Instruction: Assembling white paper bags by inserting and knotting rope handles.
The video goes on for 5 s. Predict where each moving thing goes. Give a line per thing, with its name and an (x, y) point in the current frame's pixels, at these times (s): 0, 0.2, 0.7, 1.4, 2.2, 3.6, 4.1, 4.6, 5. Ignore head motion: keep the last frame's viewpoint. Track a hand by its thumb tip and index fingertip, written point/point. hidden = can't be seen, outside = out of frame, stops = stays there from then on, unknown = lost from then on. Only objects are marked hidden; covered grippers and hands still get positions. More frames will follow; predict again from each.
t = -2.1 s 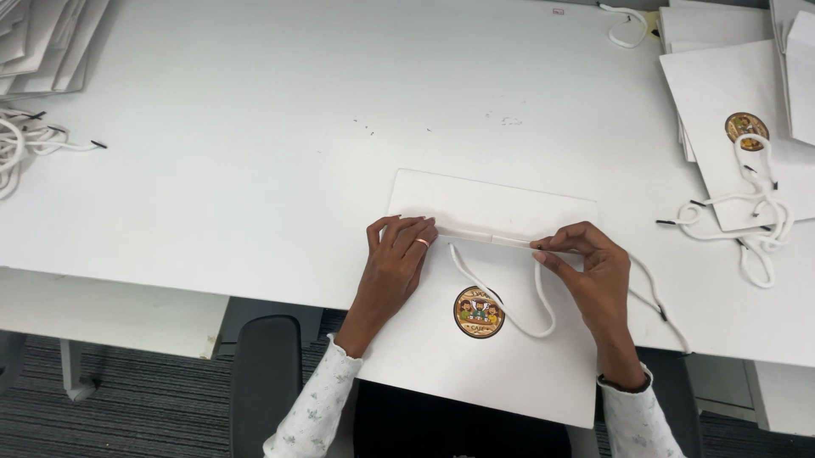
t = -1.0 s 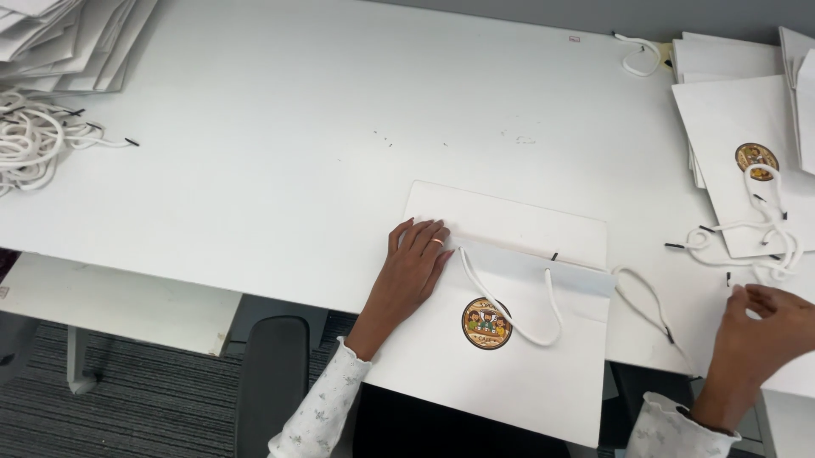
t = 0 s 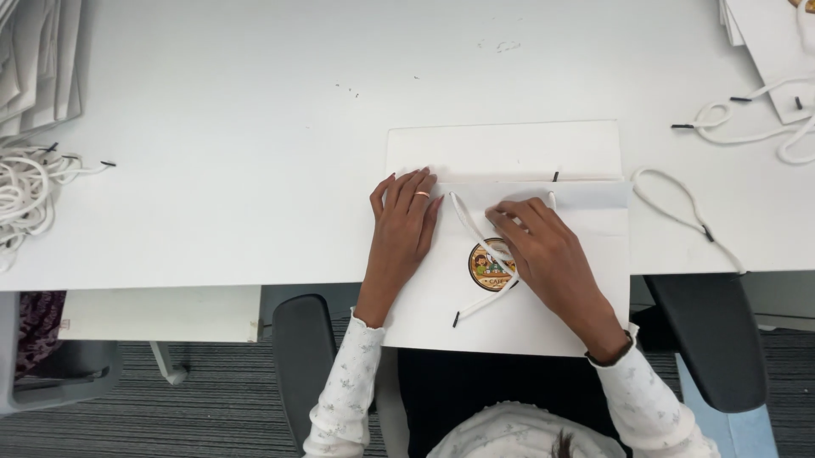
white rope handle with black tips: (503, 262) (503, 262) (503, 262) (543, 279) hidden (494, 308) (492, 312) hidden hidden
white rope handle with black tips: (503, 282) (518, 252) (688, 271) (601, 237) (578, 303) (713, 245) (539, 239) (523, 231) (493, 218)
left hand: (438, 201)/(432, 180) (440, 200)/(432, 171) (531, 222)/(521, 177) (528, 251)/(543, 237) (530, 258)/(541, 244) (539, 252)/(535, 243) (540, 253)/(529, 251) (541, 260)/(525, 258) (542, 261)/(530, 255)
right hand: (502, 241)/(495, 216) (579, 194)/(575, 180) (747, 221)/(757, 214) (580, 223)/(595, 215) (572, 235)/(574, 221) (731, 197)/(726, 194) (472, 211)/(461, 207) (472, 225)/(462, 223) (471, 228)/(459, 228)

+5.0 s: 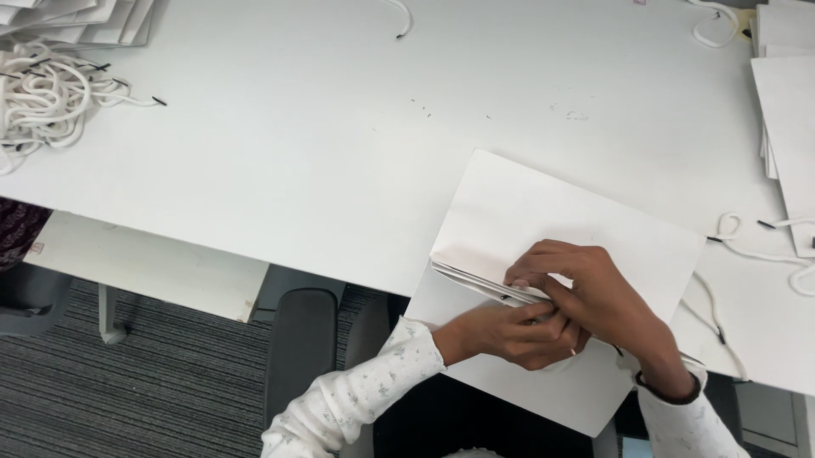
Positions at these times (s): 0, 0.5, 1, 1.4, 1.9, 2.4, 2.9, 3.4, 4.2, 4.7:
white paper bag with round logo: (548, 293) (549, 294) (546, 305) (544, 306) (546, 304) (540, 321) (542, 330) (705, 313) outside hidden
white paper bag with round logo: hidden (575, 159) (575, 159) (575, 159) (575, 159) (575, 159) (575, 159) (575, 159) (563, 197) (545, 205)
white rope handle with black tips: hidden hidden (548, 374) (548, 375) (546, 381) (542, 381) (522, 402) hidden hidden hidden
white rope handle with black tips: (560, 282) (559, 286) (561, 281) (562, 276) (563, 271) (609, 314) (647, 349) hidden hidden hidden
white rope handle with black tips: (704, 299) (704, 299) (704, 299) (704, 299) (704, 299) (704, 299) (704, 299) (704, 299) (711, 316) (691, 308)
left hand: (575, 334)/(563, 324) (574, 336)/(557, 326) (571, 327)/(554, 321) (565, 321)/(552, 321) (568, 324)/(573, 315) (560, 314)/(573, 306) (551, 330)/(568, 315) (516, 245)/(526, 219) (549, 326)/(535, 281) (517, 245)/(515, 218)
right hand: (521, 282)/(509, 278) (528, 282)/(509, 270) (521, 276)/(505, 253) (514, 273)/(510, 264) (533, 272)/(527, 263) (692, 390)/(683, 395) (611, 380)/(612, 376) unknown

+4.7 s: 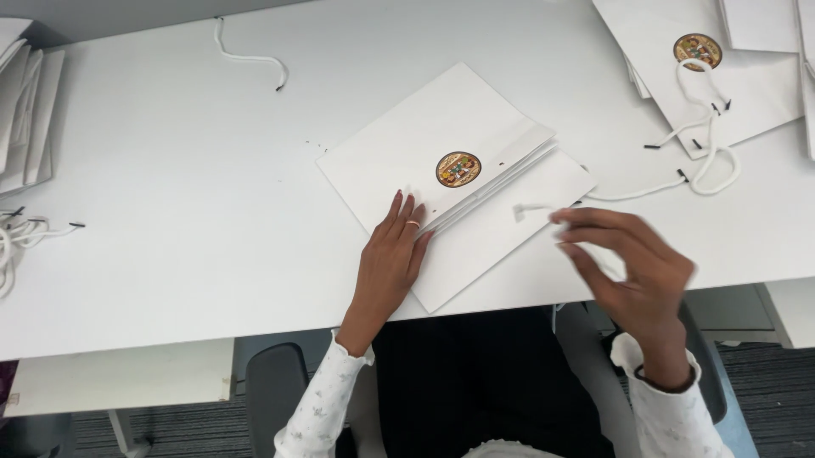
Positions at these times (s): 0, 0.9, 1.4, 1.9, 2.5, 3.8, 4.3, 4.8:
white paper bag with round logo: (456, 186) (463, 210) (478, 239) (479, 237) (474, 252) (498, 242) (502, 238) (499, 234)
white rope handle with black tips: (579, 235) (506, 286) (533, 335) (530, 332) (536, 347) (628, 267) (563, 215) (554, 207)
left hand: (431, 233)/(421, 209) (404, 209)/(407, 214) (413, 217)/(411, 240) (413, 219)/(412, 243) (411, 236)/(409, 251) (428, 238)/(431, 241) (435, 242)/(439, 243) (431, 235)/(437, 236)
right hand: (570, 234)/(574, 229) (513, 228)/(517, 218) (543, 234)/(545, 224) (538, 231)/(547, 220) (531, 251)/(527, 237) (684, 218)/(690, 212) (470, 240)/(454, 238) (460, 256)/(447, 245)

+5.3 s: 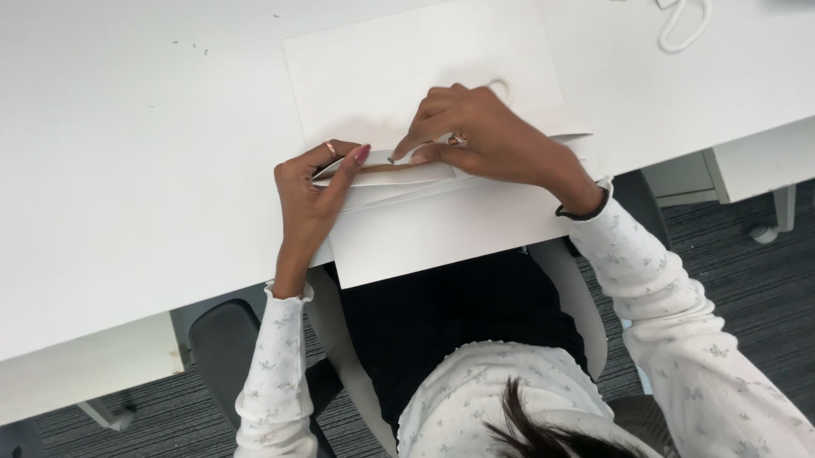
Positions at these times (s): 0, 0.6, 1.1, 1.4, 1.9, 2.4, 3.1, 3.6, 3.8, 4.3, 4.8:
white paper bag with round logo: (439, 137) (409, 117) (390, 100) (391, 100) (389, 101) (379, 107) (368, 109) (371, 112) (370, 114) (374, 117) (391, 123)
white rope handle with black tips: (500, 87) (439, 52) (404, 33) (406, 33) (400, 28) (384, 39) (365, 50) (364, 58) (364, 61) (363, 87) (388, 75)
white rope handle with black tips: hidden (531, 218) (530, 222) (679, 165) (648, 45) (522, 123) (395, 184) (396, 190) (395, 191) (393, 201) (411, 209)
white rope handle with one black tip: hidden (524, 243) (519, 232) (593, 201) (585, 108) stops
left hand: (363, 152)/(369, 151) (333, 130)/(335, 136) (325, 132)/(327, 131) (329, 132)/(332, 131) (329, 134)/(330, 132) (375, 168)/(347, 145) (342, 152)/(339, 150) (344, 157)/(343, 158) (343, 157)/(342, 164) (342, 154)/(339, 153) (345, 154)/(346, 161)
right hand: (414, 168)/(401, 158) (549, 265)/(545, 259) (525, 234)/(518, 221) (664, 170)/(671, 156) outside (532, 112)/(533, 113) (371, 152)/(372, 136) (369, 159)/(373, 138) (370, 160)/(374, 136) (377, 177)/(362, 164) (378, 179)/(359, 169)

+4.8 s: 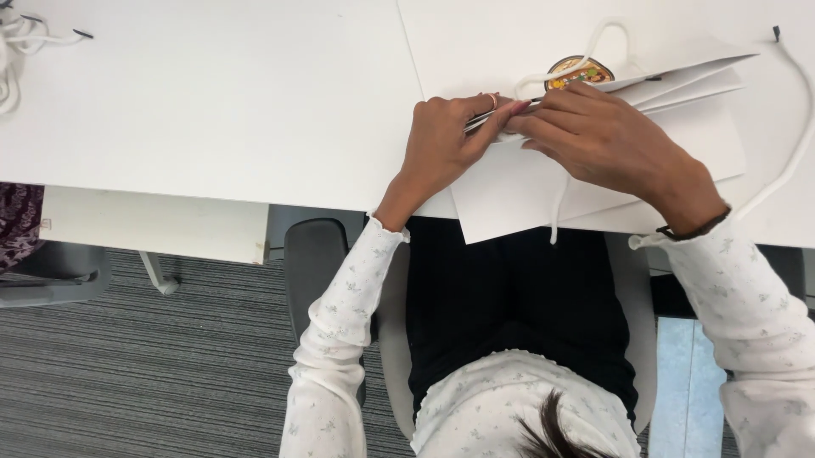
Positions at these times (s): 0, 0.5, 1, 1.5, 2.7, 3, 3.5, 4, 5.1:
white paper bag with round logo: (573, 89) (568, 94) (557, 92) (570, 136) (562, 165) (567, 165) (570, 181) (646, 131) hidden
white rope handle with black tips: (596, 36) (595, 48) (582, 40) (631, 67) (634, 96) (646, 97) (640, 74) (747, 71) hidden
white rope handle with black tips: (560, 184) (557, 190) (685, 196) (552, 197) (535, 208) (536, 211) (495, 232) (542, 200) hidden
left hand: (513, 107)/(504, 117) (510, 111)/(500, 122) (498, 112)/(492, 121) (485, 112)/(486, 126) (492, 138)/(469, 169) (486, 137)/(473, 159) (452, 140)/(438, 150) (351, 194)/(366, 146) (472, 167)/(473, 170)
right hand: (535, 144)/(522, 127) (532, 158)/(515, 149) (783, 218)/(780, 205) (640, 155)/(677, 150) (631, 178)/(628, 170) (632, 188)/(650, 158) outside/(783, 170) outside outside

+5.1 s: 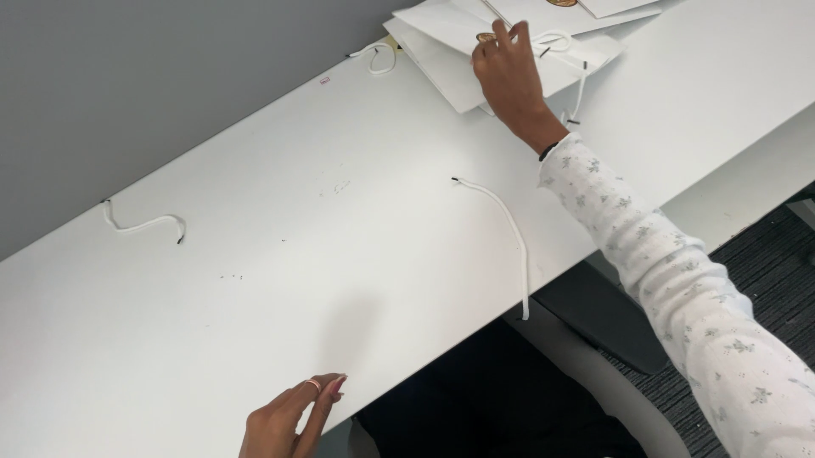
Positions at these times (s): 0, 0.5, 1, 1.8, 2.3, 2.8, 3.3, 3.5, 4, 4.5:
white paper bag with round logo: (497, 45) (339, 262) (345, 282) (342, 289) (339, 297) (338, 298) (342, 292) (349, 293) (343, 297) (343, 297)
white rope handle with one black tip: (517, 233) (517, 233) (517, 233) (517, 233) (517, 233) (517, 233) (517, 233) (510, 236) (494, 243) (445, 105)
white rope handle with black tips: (499, 41) (371, 315) (416, 247) (417, 225) (408, 144) (345, 173) (339, 168) (345, 170) (350, 178) (350, 178)
left hand: (332, 388)/(338, 385) (264, 346)/(245, 338) (345, 379)/(265, 347) (337, 247)/(323, 234) (343, 255)/(329, 250) (347, 256)/(332, 253) (353, 261)/(357, 248) (353, 261)/(353, 240) (351, 264)/(357, 236) (347, 255)/(353, 236)
right hand: (493, 62)/(491, 57) (403, 333)/(388, 324) (400, 232)/(386, 221) (428, 225)/(423, 218) (362, 112)/(359, 114) (345, 232)/(341, 216) (344, 238)/(333, 233) (370, 255)/(344, 219) (499, 241)/(509, 239) (440, 197)/(433, 159)

